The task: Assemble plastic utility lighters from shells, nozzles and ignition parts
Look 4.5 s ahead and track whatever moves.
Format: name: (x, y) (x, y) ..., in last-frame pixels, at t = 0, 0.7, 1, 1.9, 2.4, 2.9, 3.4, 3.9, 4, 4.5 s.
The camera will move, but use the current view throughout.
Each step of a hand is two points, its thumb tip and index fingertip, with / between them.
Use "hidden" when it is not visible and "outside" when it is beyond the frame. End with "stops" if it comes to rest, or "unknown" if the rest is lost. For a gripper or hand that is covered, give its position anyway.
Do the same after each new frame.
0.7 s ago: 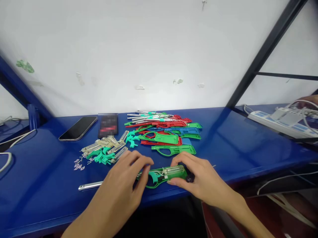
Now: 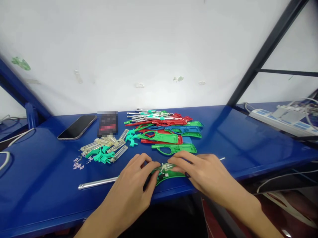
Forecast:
clear fuel tank: (170, 167) (182, 150) (172, 160) (171, 162) hidden hidden hidden hidden hidden hidden
metal nozzle with teal collar and wires: (109, 180) (107, 181) (108, 182) (119, 180) (120, 180) (120, 180) (119, 178) (116, 183) (111, 184) (109, 182)
small screwdriver with purple handle: (205, 169) hidden hidden (196, 175) (197, 173) (198, 172) (199, 171) (194, 170) stops
left hand: (155, 168)/(163, 166) (151, 164)/(158, 168) (156, 167)/(159, 153) (138, 166)/(147, 166) (81, 156)/(86, 157) (80, 157)/(84, 158) (139, 177)/(144, 170) (120, 184)/(135, 178) (115, 185)/(134, 176) (135, 174)/(141, 169)
right hand: (179, 161)/(170, 163) (186, 154)/(180, 149) (180, 162)/(174, 157) (177, 166)/(170, 161) (120, 131)/(127, 131) (124, 125)/(131, 127) (180, 171)/(177, 162) (178, 170)/(174, 161) (177, 169)/(173, 160) (176, 168)/(174, 159)

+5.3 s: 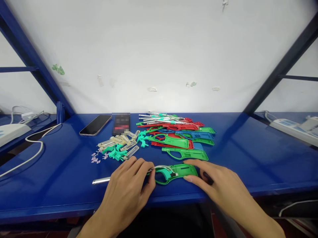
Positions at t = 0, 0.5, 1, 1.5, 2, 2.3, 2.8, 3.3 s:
green lighter base shell: (177, 173) (175, 172) (173, 172) (155, 171) (155, 171) (155, 171) (155, 171) (178, 174)
metal nozzle with teal collar and wires: (124, 177) (124, 176) (115, 172) (115, 172) (114, 174) (112, 174) (106, 174) (111, 158)
teal plastic trigger: (166, 174) (166, 173) (157, 165) (156, 162) (154, 163) (153, 156) (148, 152) hidden
left hand: (151, 167)/(154, 171) (151, 167)/(154, 171) (140, 160)/(143, 163) (138, 160)/(141, 162) (137, 163)/(142, 165) (134, 160)/(138, 161) (128, 158)/(131, 158) (145, 147)/(146, 149)
right hand: (186, 174)/(184, 163) (186, 173)/(184, 163) (186, 173)/(184, 163) (175, 186)/(170, 170) (154, 167)/(154, 155) (156, 158)/(152, 149) (157, 156)/(158, 162) (186, 179)/(178, 176)

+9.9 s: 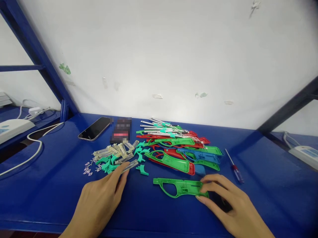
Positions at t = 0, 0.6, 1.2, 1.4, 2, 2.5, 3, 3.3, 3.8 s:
green lighter base shell: (181, 187) (174, 195) (173, 188) stops
clear fuel tank: (130, 166) (156, 184) (141, 184) (141, 184) (138, 183) (136, 181) (138, 183) (140, 188) (141, 189)
left hand: (127, 172)/(127, 163) (145, 186)/(155, 178) (134, 187)/(141, 180) (134, 188)/(142, 183) (135, 186)/(138, 171) (134, 185)/(135, 174) (134, 186)/(138, 180) (138, 190)/(141, 182) (137, 189)/(140, 179)
right hand: (201, 195)/(202, 195) (187, 200)/(186, 198) (195, 194)/(192, 190) (196, 194)/(193, 184) (207, 184)/(214, 167) (202, 166)/(197, 163) (176, 136)/(172, 133) (173, 139)/(173, 133) (174, 135)/(175, 132)

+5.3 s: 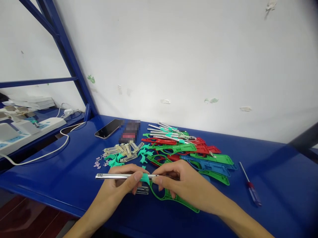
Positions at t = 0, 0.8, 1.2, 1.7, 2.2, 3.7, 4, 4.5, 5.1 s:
metal nozzle with teal collar and wires: (133, 177) (136, 169) (138, 175) (126, 169) (130, 179) (134, 173) (135, 177) (137, 181) (138, 183)
left hand: (145, 170)/(146, 179) (134, 170)/(139, 164) (142, 175)/(151, 167) (134, 173)/(138, 165) (139, 184)/(142, 176) (136, 177)/(147, 170) (137, 180)/(149, 173) (138, 184)/(151, 178) (140, 186)/(152, 178)
right hand: (151, 179)/(147, 187) (154, 170)/(150, 174) (151, 179)/(148, 172) (172, 159)/(165, 163) (153, 186)/(152, 178) (155, 181)/(158, 181) (158, 180)/(159, 183) (156, 179)/(160, 194) (155, 179)/(159, 196)

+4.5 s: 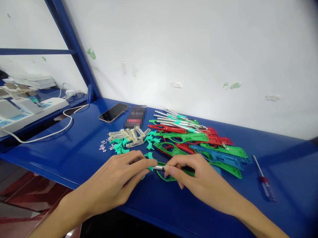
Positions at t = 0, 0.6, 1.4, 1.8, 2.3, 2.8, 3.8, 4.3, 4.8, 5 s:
metal nozzle with teal collar and wires: (145, 167) (147, 170) (148, 170) (146, 166) (150, 169) (150, 170) (150, 171) (149, 171) (150, 175) (152, 176)
left hand: (145, 170)/(158, 165) (148, 173)/(161, 165) (150, 174)/(161, 166) (147, 168)/(160, 163) (151, 172)/(162, 165) (150, 173)/(162, 164) (151, 175)/(162, 166) (150, 173)/(162, 168) (153, 176)/(165, 169) (153, 177)/(164, 170)
right hand: (165, 167)/(168, 181) (165, 166)/(167, 183) (166, 165)/(169, 182) (171, 160)/(174, 178) (168, 164)/(171, 180) (167, 165)/(172, 182) (165, 171)/(169, 184) (163, 173)/(167, 183) (164, 177)/(169, 185) (162, 174)/(169, 182)

